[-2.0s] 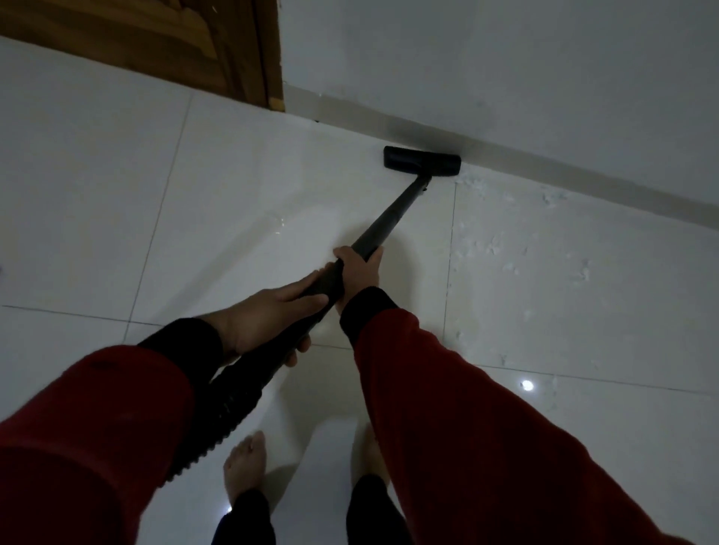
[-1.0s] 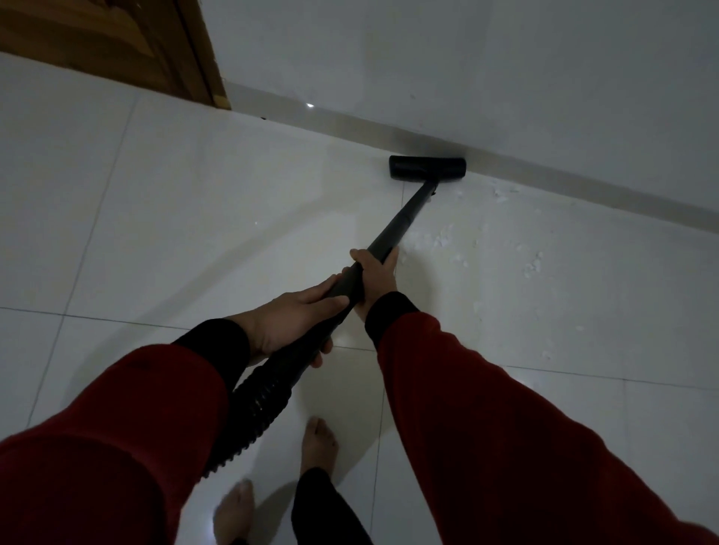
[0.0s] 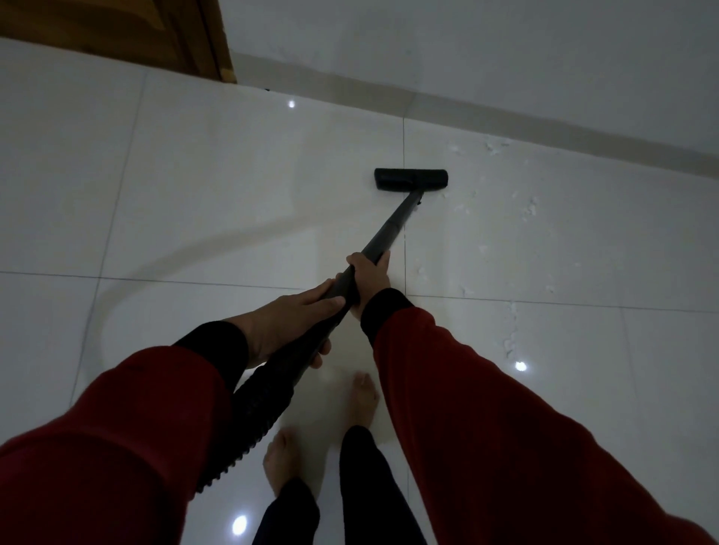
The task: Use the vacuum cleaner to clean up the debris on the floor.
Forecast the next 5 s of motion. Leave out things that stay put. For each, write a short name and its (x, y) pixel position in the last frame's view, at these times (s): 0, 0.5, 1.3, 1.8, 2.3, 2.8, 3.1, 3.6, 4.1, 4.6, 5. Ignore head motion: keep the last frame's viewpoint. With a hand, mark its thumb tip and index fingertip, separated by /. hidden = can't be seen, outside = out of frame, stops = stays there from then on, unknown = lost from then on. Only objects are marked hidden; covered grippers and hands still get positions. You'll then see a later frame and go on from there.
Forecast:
black vacuum wand with floor head and hose: (367, 256) (389, 313) (394, 424) (380, 508) outside outside outside outside outside outside outside
left hand: (346, 297)/(347, 276) (375, 366)/(375, 339) (381, 513)/(380, 463) outside outside outside outside outside outside outside outside
right hand: (347, 260)/(380, 248) (366, 314)/(391, 296) (370, 414)/(400, 384) (355, 487)/(395, 447) outside/(412, 503) outside outside outside outside outside outside

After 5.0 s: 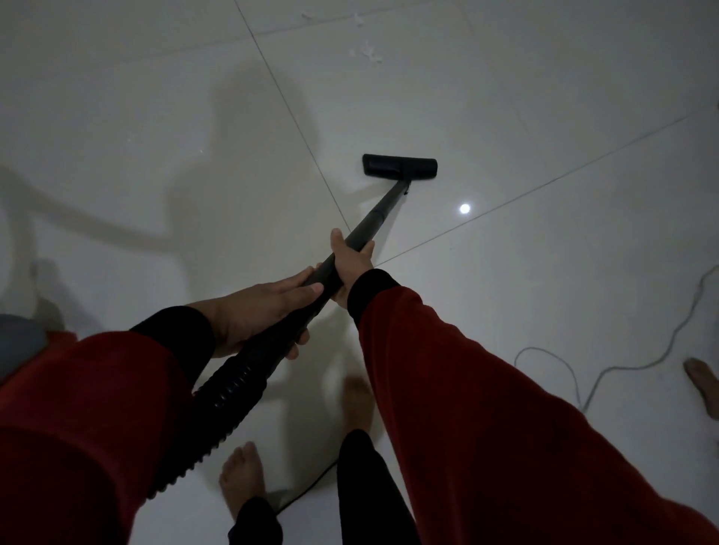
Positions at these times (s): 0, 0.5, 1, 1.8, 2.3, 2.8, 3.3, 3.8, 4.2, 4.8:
black vacuum wand with floor head and hose: (352, 244) (364, 168) (348, 113) outside outside outside outside outside outside outside
left hand: (325, 284)/(323, 263) (356, 192)/(345, 186) (342, 132)/(329, 131) outside/(275, 1) outside outside outside outside outside outside
right hand: (327, 231)/(370, 241) (336, 172)/(371, 171) (323, 118)/(359, 122) outside/(307, 15) outside outside outside outside outside outside

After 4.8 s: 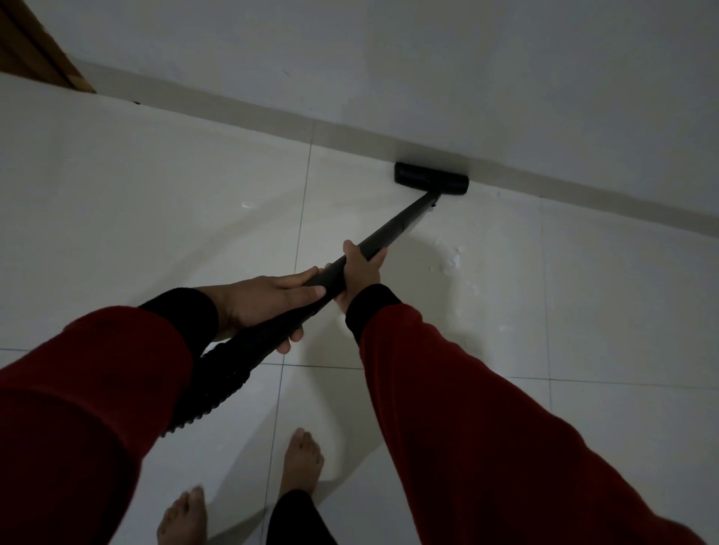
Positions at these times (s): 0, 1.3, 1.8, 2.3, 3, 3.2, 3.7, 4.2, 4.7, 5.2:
black vacuum wand with floor head and hose: (363, 252) (379, 430) (396, 499) outside outside outside outside outside outside outside
left hand: (326, 287)/(322, 263) (340, 526)/(337, 462) outside outside outside outside outside outside outside outside
right hand: (340, 246)/(380, 247) (353, 410)/(397, 393) (364, 472)/(408, 447) outside/(395, 519) outside outside outside outside outside outside

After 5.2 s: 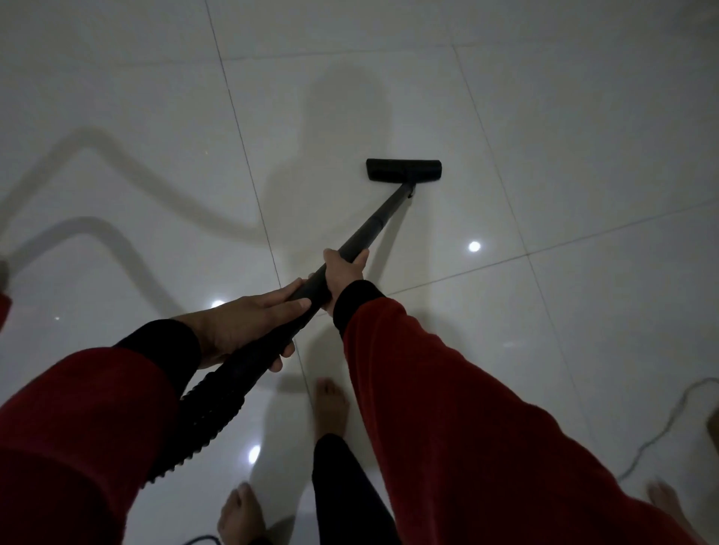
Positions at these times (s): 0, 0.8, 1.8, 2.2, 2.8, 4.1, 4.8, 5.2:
black vacuum wand with floor head and hose: (346, 254) (361, 346) (422, 212) (400, 158) (359, 51) outside outside outside
left hand: (313, 300)/(312, 276) (313, 432)/(325, 359) (406, 236)/(393, 223) (382, 176)/(369, 170) (335, 43)/(332, 55) outside outside outside
right hand: (322, 256)/(363, 251) (339, 329)/(378, 330) (397, 211)/(432, 216) (376, 163)/(411, 169) (339, 64)/(375, 76) outside outside outside

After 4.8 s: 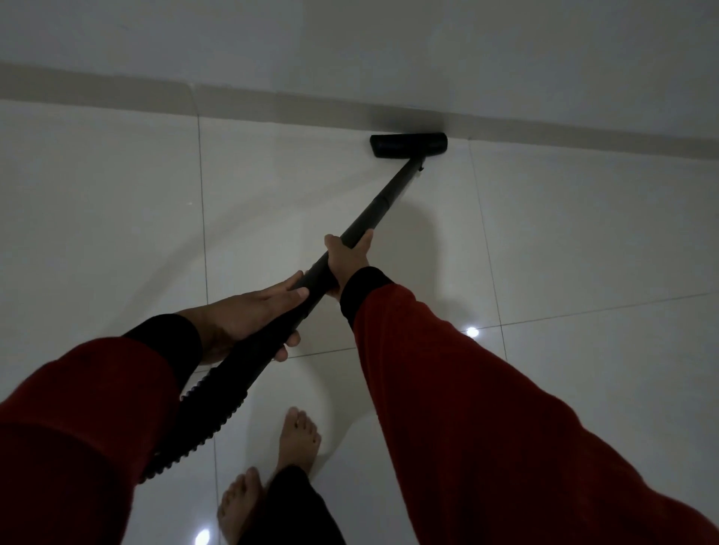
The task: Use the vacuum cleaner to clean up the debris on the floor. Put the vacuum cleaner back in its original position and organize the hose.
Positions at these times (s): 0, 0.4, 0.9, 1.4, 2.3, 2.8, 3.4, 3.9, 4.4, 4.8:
black vacuum wand with floor head and hose: (348, 239) (390, 253) (419, 340) (420, 452) outside outside hidden hidden outside outside
left hand: (311, 287)/(311, 268) (357, 296)/(351, 278) (381, 393)/(374, 358) (376, 538)/(372, 474) outside outside unknown
right hand: (322, 243)/(366, 232) (365, 255)/(404, 247) (391, 331)/(430, 326) (391, 429)/(434, 423) outside outside unknown

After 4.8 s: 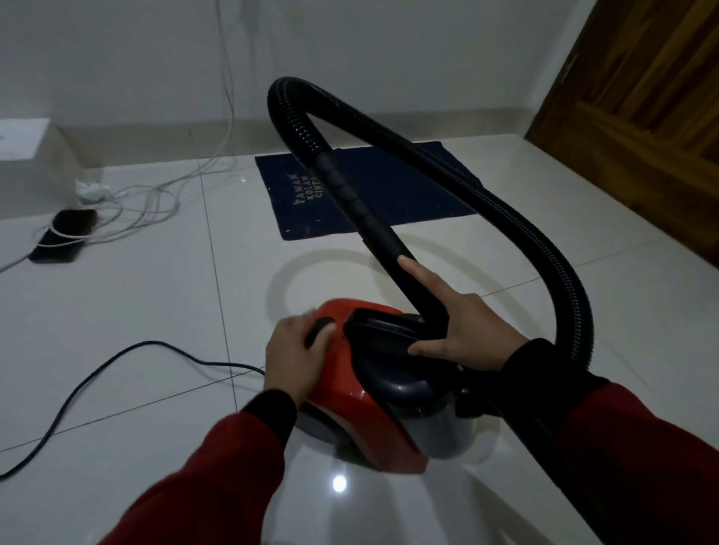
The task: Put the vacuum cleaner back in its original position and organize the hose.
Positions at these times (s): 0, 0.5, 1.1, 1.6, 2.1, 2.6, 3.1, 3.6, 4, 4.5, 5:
black vacuum wand with floor head and hose: (433, 309) (434, 313) (439, 315) (442, 311) (443, 312) (456, 267) outside outside (351, 8) (338, 85) (341, 69)
red canister vacuum cleaner body: (371, 380) (371, 380) (371, 380) (371, 380) (375, 381) (395, 362) (466, 121) (370, 3) (354, 57) (339, 123) (340, 118)
left hand: (332, 323)/(316, 303) (332, 346)/(310, 354) (344, 339)/(321, 323) (340, 336)/(325, 338) (395, 314)/(350, 290) (408, 287)/(367, 273) outside/(394, 28) outside (343, 33)/(310, 48) (331, 111)/(304, 119) (317, 66)/(291, 67)
right hand: (407, 349)/(400, 254) (409, 347)/(398, 253) (409, 348)/(401, 250) (414, 348)/(407, 248) (416, 346)/(408, 246) (432, 310)/(415, 208) outside outside (358, 37)/outside (344, 111)/(313, 66) (339, 93)/(317, 46)

